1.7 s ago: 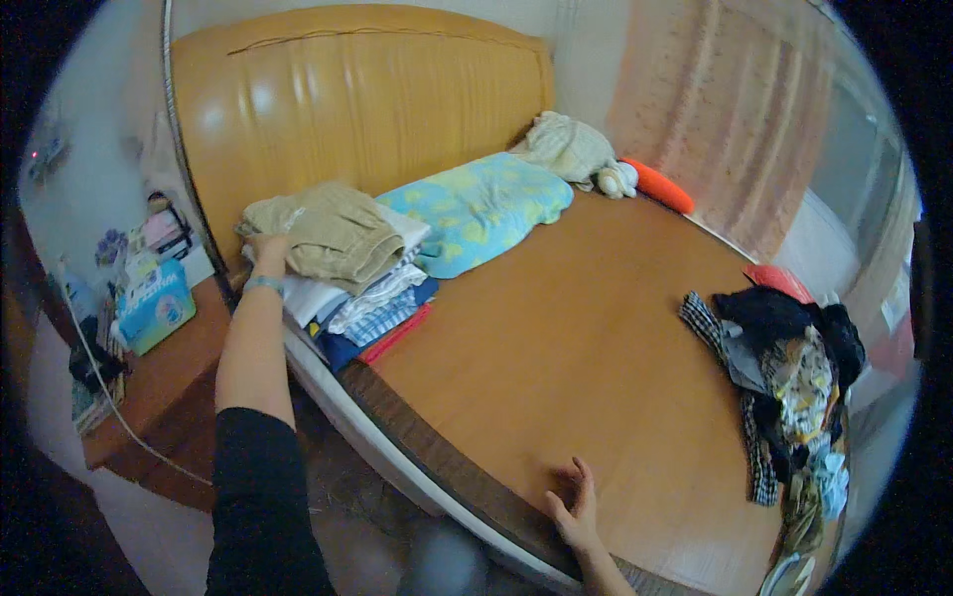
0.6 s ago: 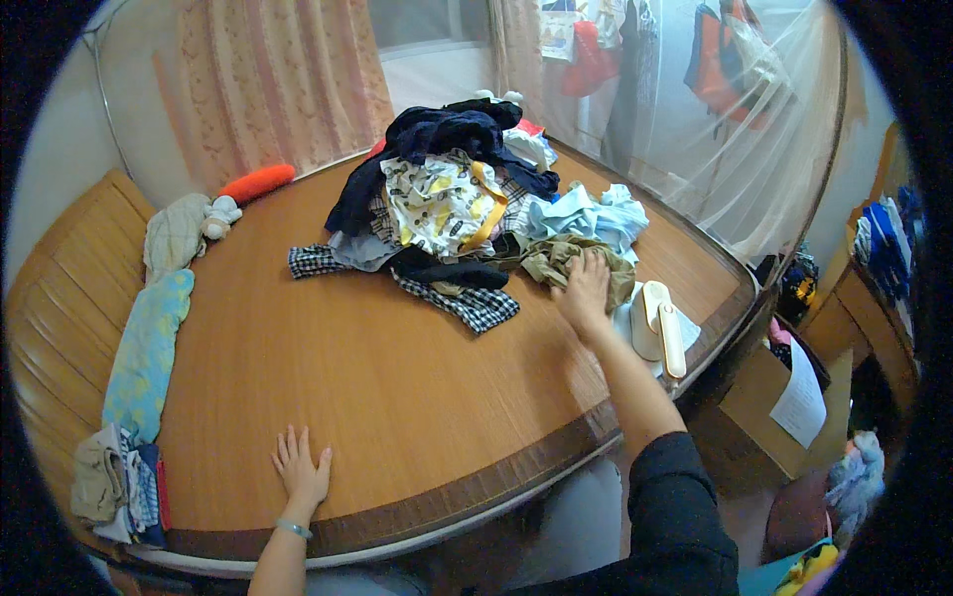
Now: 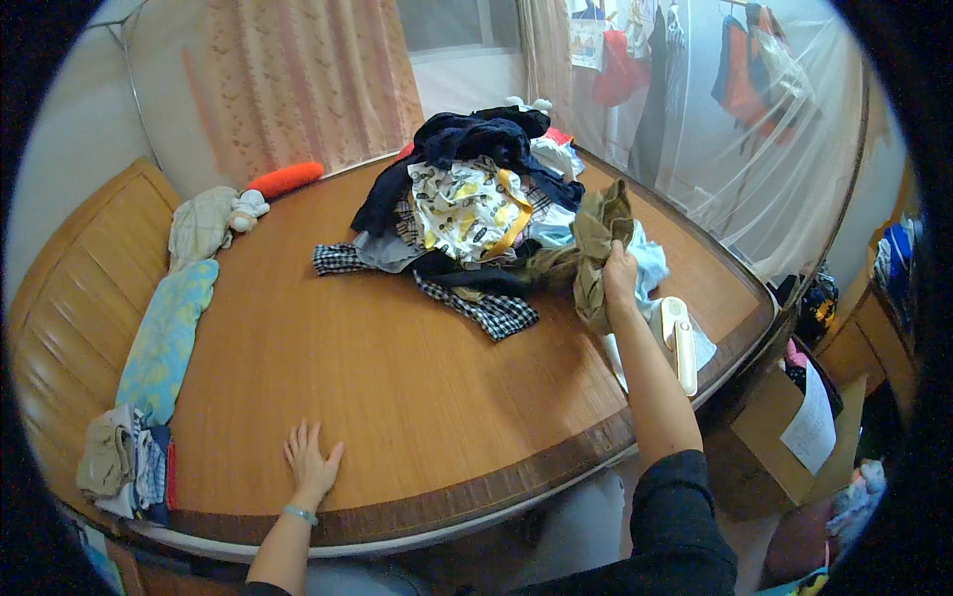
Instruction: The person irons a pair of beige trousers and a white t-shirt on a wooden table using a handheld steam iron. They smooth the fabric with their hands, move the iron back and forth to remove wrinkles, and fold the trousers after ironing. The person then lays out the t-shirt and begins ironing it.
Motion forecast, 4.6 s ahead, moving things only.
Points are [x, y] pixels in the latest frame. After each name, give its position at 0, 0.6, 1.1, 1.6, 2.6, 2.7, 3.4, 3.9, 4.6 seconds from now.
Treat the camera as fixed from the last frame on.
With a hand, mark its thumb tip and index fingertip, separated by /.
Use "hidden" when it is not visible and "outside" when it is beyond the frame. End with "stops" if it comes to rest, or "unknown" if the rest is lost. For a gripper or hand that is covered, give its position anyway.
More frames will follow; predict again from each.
beige trousers: [596, 253] [405, 454] [243, 484] [260, 455] [242, 449] [238, 445] [297, 461] [246, 497] [179, 584]
light blue garment: [645, 259] [567, 347] [591, 251] [589, 283] [589, 283] [589, 283] [624, 233] [635, 252] [635, 252]
dark garment with checkered trim: [484, 295] [484, 295] [484, 295] [421, 305] [454, 312] stops
left hand: [344, 449]/[316, 423] [364, 471]/[351, 439] [170, 483]/[167, 476] [261, 476]/[221, 461] [181, 434]/[190, 430] [181, 436]/[188, 429] [316, 549]/[287, 500] [156, 494]/[141, 472] [139, 521]/[136, 506]
right hand: [614, 242]/[601, 252] [548, 388]/[557, 347] [605, 191]/[620, 174] [397, 361]/[395, 337] [409, 410]/[409, 390] [415, 414]/[415, 390] [627, 183]/[645, 154] [423, 401]/[410, 398] outside/[180, 556]

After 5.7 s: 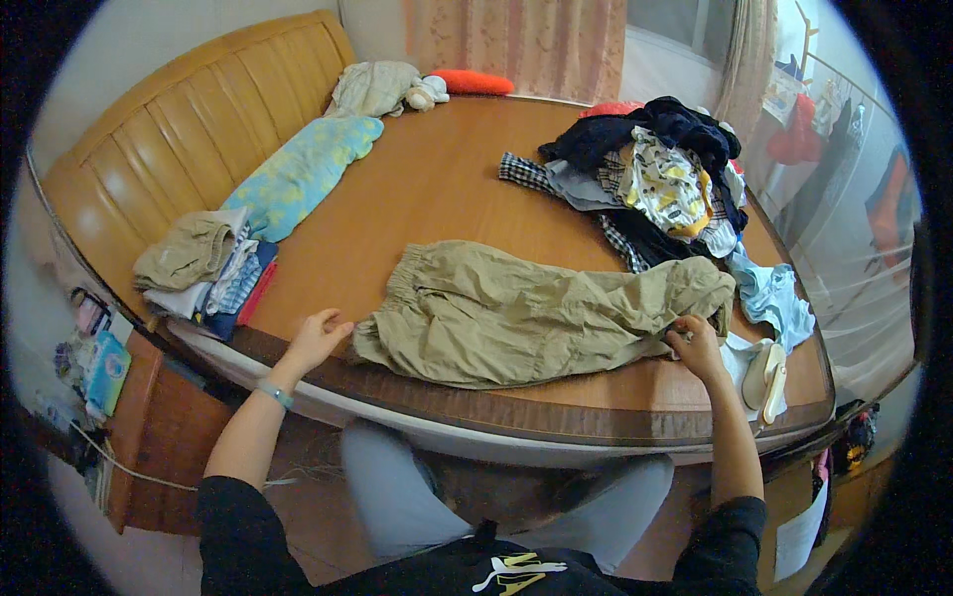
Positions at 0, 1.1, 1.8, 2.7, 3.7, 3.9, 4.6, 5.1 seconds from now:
beige trousers: [514, 316] [513, 346] [482, 92] [467, 320] [497, 291] [487, 296] [457, 329] [463, 218]
left hand: [349, 329]/[338, 317] [361, 319]/[357, 318] [234, 58]/[247, 54] [263, 320]/[263, 326] [204, 225]/[216, 226] [208, 241]/[219, 244] [218, 290]/[223, 284] [193, 233]/[201, 230]
right hand: [670, 338]/[677, 326] [698, 301]/[721, 291] [785, 124]/[777, 129] [697, 326]/[699, 329] [801, 248]/[801, 232] [784, 269]/[778, 265] [771, 329]/[770, 326] [769, 263]/[764, 257]

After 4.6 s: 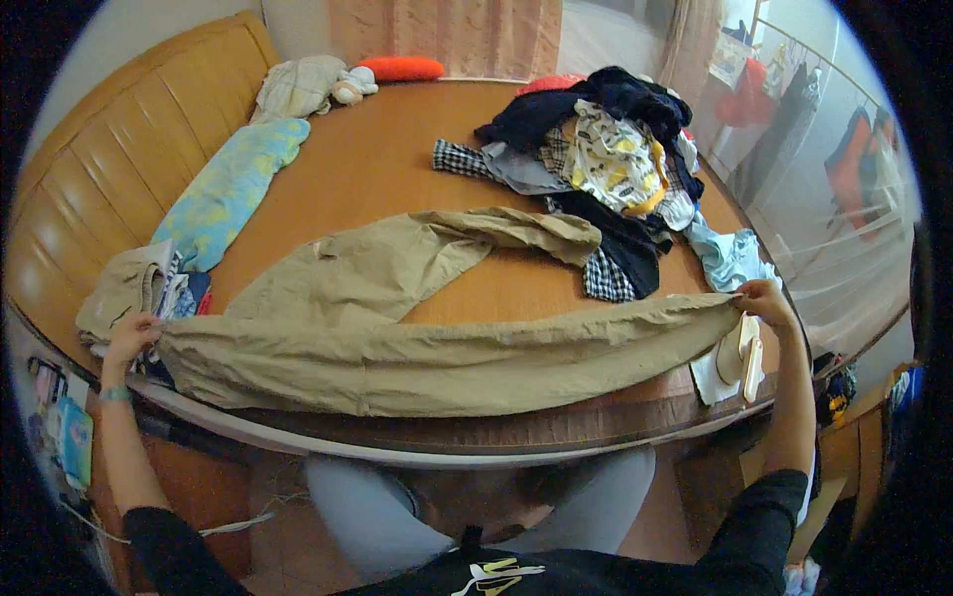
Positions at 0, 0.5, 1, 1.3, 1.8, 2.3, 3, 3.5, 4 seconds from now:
beige trousers: [402, 340] [392, 220] [383, 319] [378, 320] [403, 324] [412, 318] stops
cream handheld steam iron: [742, 356] [742, 356] [742, 356] [742, 356] [742, 356] [734, 345] [625, 313] [489, 364] [667, 352]
left hand: [154, 337]/[157, 329] [118, 280]/[125, 276] [185, 384]/[181, 367] [327, 362]/[316, 321] [340, 380]/[323, 327] unknown
right hand: [737, 301]/[735, 298] [730, 235]/[723, 229] [675, 347]/[680, 342] [589, 330]/[595, 296] [591, 337]/[599, 304] [738, 357]/[751, 347] [649, 352]/[653, 314] [496, 406]/[509, 359] [674, 378]/[685, 344]

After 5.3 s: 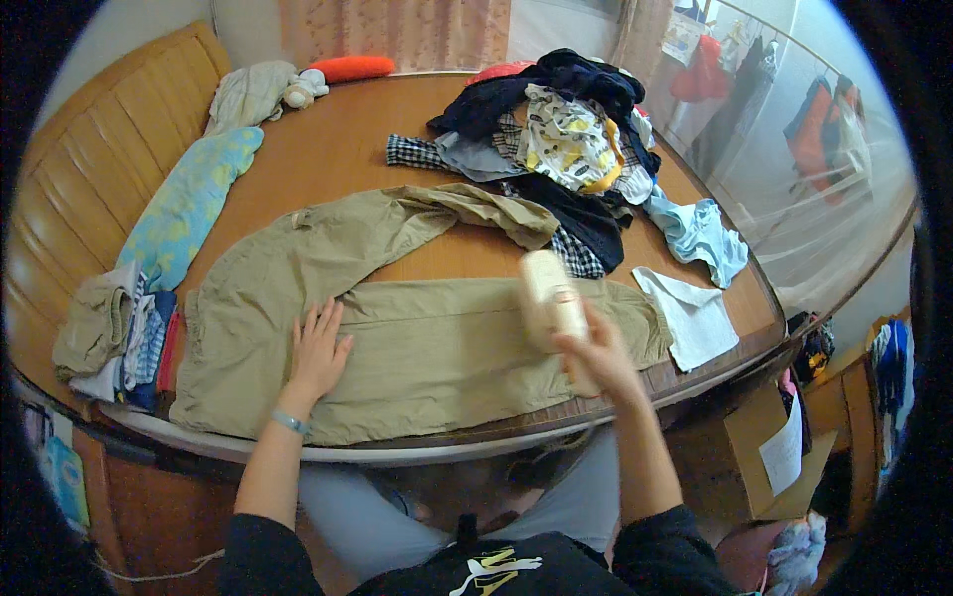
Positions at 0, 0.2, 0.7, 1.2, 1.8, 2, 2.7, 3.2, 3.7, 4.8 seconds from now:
cream handheld steam iron: [555, 307] [406, 358] [646, 338] [510, 328] [513, 344] [626, 330] [466, 324] [458, 339] [263, 394] [210, 391]
left hand: [347, 338]/[338, 305] [341, 359]/[337, 330] [340, 365]/[334, 336] [278, 366]/[265, 339] [261, 387]/[246, 361] [262, 383]/[248, 358] [413, 361]/[434, 363] [498, 374]/[491, 371] [282, 427]/[282, 426] [219, 419]/[221, 414]
right hand: [558, 336]/[567, 298] [417, 403]/[426, 348] [651, 366]/[659, 333] [529, 368]/[535, 313] [537, 385]/[542, 339] [640, 356]/[643, 325] [458, 346]/[481, 313] [541, 336]/[554, 303] stops

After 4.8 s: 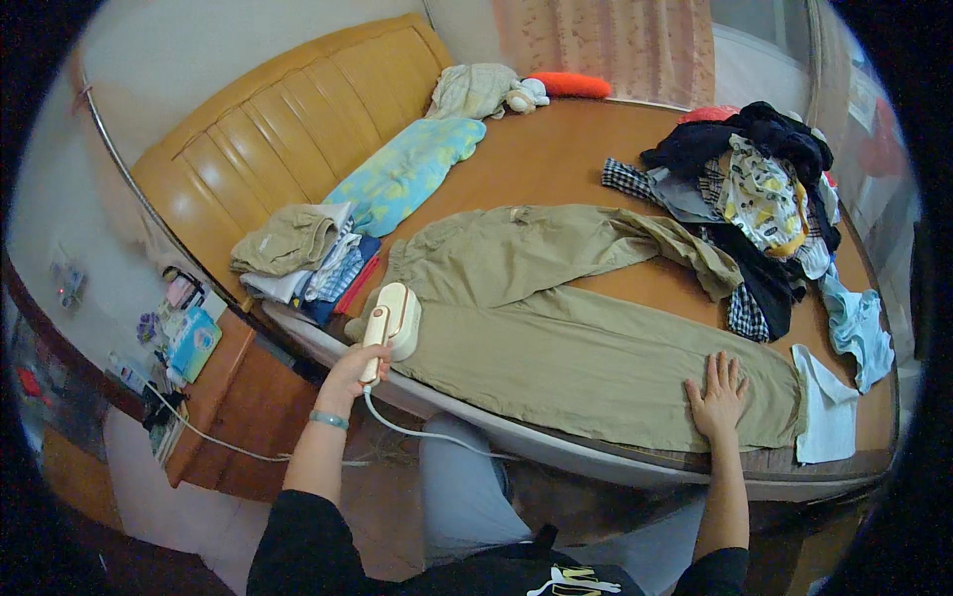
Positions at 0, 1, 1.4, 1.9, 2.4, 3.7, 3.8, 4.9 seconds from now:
cream handheld steam iron: [390, 325] [420, 327] [500, 352] [409, 323] [527, 353] [441, 334] [441, 335] [698, 388]
left hand: [388, 350]/[390, 347] [411, 361]/[414, 355] [475, 400]/[479, 392] [403, 357]/[405, 354] [502, 397]/[506, 388] [401, 323]/[398, 306] stops

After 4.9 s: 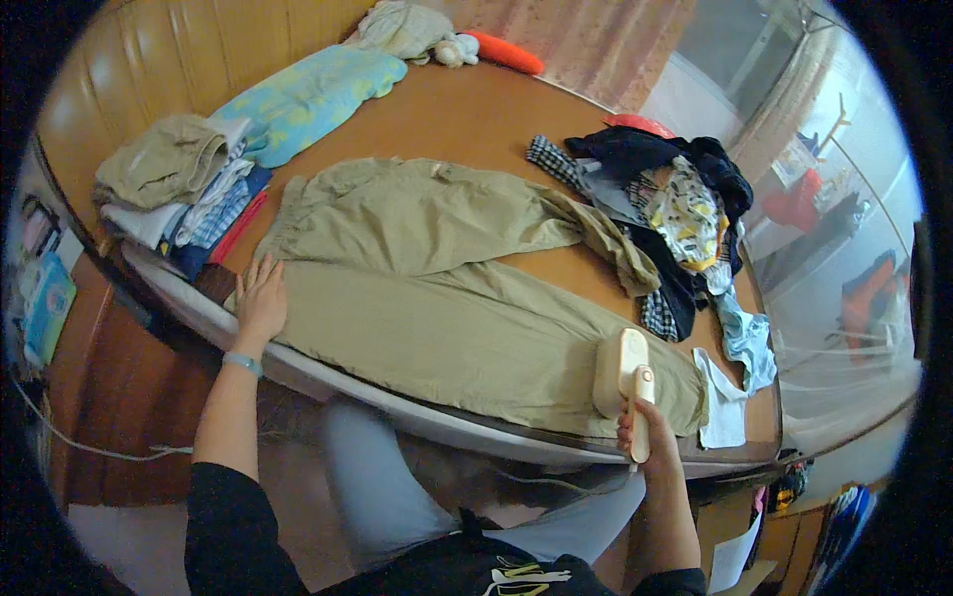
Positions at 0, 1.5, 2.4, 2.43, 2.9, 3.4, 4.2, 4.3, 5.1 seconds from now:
cream handheld steam iron: [625, 378] [561, 315] [674, 367] [664, 366] [575, 370] [686, 395] [631, 352] [656, 360] [623, 384]
right hand: [639, 399]/[627, 409] [557, 347]/[551, 357] [670, 381]/[662, 389] [660, 382]/[652, 390] [570, 403]/[560, 409] [687, 411]/[677, 417] [635, 367]/[621, 372] [659, 372]/[647, 377] [629, 415]/[618, 421]

